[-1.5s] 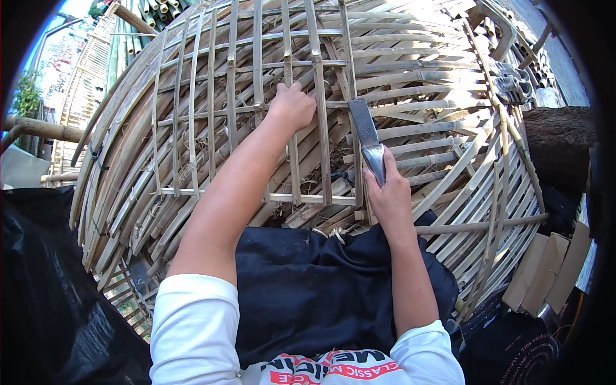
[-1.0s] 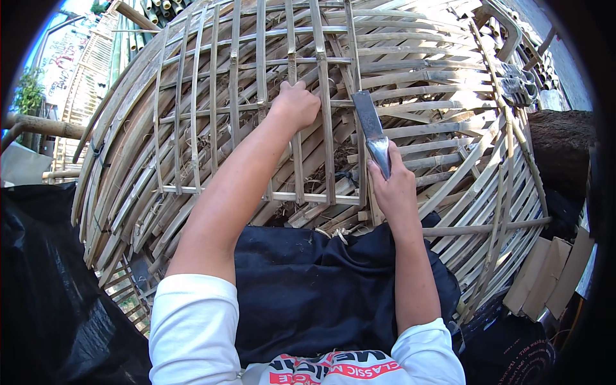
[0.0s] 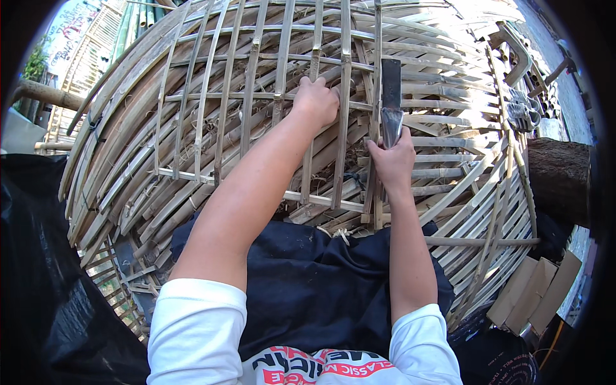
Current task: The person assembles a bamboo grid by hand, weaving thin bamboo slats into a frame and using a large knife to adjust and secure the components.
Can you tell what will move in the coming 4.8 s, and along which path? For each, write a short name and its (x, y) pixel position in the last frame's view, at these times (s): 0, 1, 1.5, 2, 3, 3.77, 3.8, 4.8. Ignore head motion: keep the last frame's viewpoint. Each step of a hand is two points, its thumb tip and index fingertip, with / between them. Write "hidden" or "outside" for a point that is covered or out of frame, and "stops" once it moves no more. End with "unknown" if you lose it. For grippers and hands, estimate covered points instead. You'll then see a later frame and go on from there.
large steel knife: (392, 113) (408, 141) (421, 138) (407, 139) (387, 133) (387, 133) (387, 134) (392, 133)
left hand: (329, 103)/(328, 97) (333, 104)/(330, 97) (336, 102)/(333, 95) (332, 104)/(331, 97) (326, 103)/(321, 97) (370, 115)/(366, 102) (371, 114)/(368, 103) (377, 111)/(373, 108)
right hand: (372, 141)/(390, 135) (396, 160)/(413, 143) (418, 155)/(422, 137) (386, 164)/(413, 143) (370, 156)/(391, 145) (365, 155)/(391, 145) (365, 155)/(392, 144) (372, 156)/(396, 145)

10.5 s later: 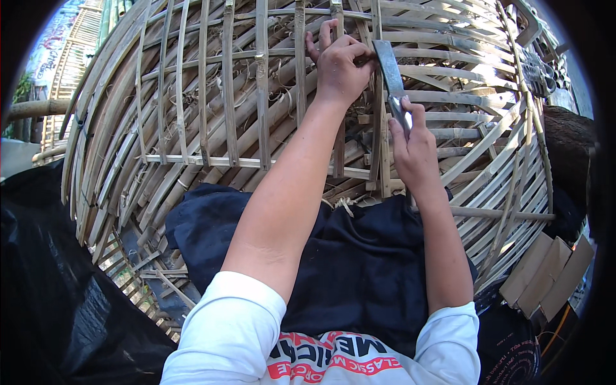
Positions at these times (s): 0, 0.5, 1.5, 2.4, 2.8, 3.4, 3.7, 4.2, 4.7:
large steel knife: (397, 96) (406, 89) (398, 91) (401, 91) (407, 88) (411, 89) (411, 88) (397, 88) (393, 88)
left hand: (379, 60)/(374, 57) (385, 59)/(381, 52) (384, 56)/(380, 52) (379, 52)/(377, 49) (378, 52)/(376, 48) (380, 53)/(377, 50) (367, 59)/(370, 36) (348, 67)/(347, 14) (346, 67)/(347, 17)
right hand: (398, 119)/(407, 103) (401, 113)/(413, 98) (403, 114)/(412, 100) (402, 109)/(413, 95) (402, 110)/(413, 94) (403, 112)/(418, 96) (394, 111)/(419, 95) (377, 115)/(408, 94) (381, 113)/(403, 96)

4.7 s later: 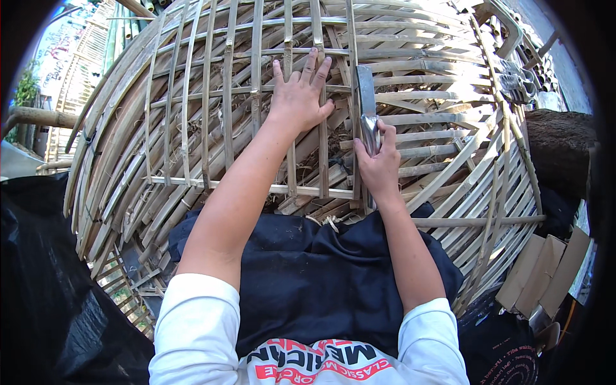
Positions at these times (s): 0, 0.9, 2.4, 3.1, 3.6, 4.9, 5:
large steel knife: (369, 117) (374, 117) (369, 125) (365, 120) (380, 109) (409, 195) (405, 195)
right hand: (359, 141)/(378, 124) (370, 139)/(380, 124) (366, 141)/(376, 128) (361, 136)/(371, 121) (369, 131)/(380, 117) (389, 225)/(401, 215) (387, 231)/(401, 219)

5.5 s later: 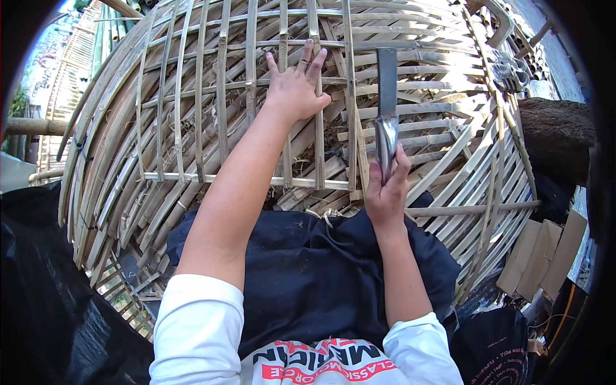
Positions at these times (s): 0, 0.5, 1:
large steel knife: (387, 119) (381, 107) (399, 108)
right hand: (369, 159)/(387, 140) (376, 153)/(394, 138) (383, 151)/(391, 141)

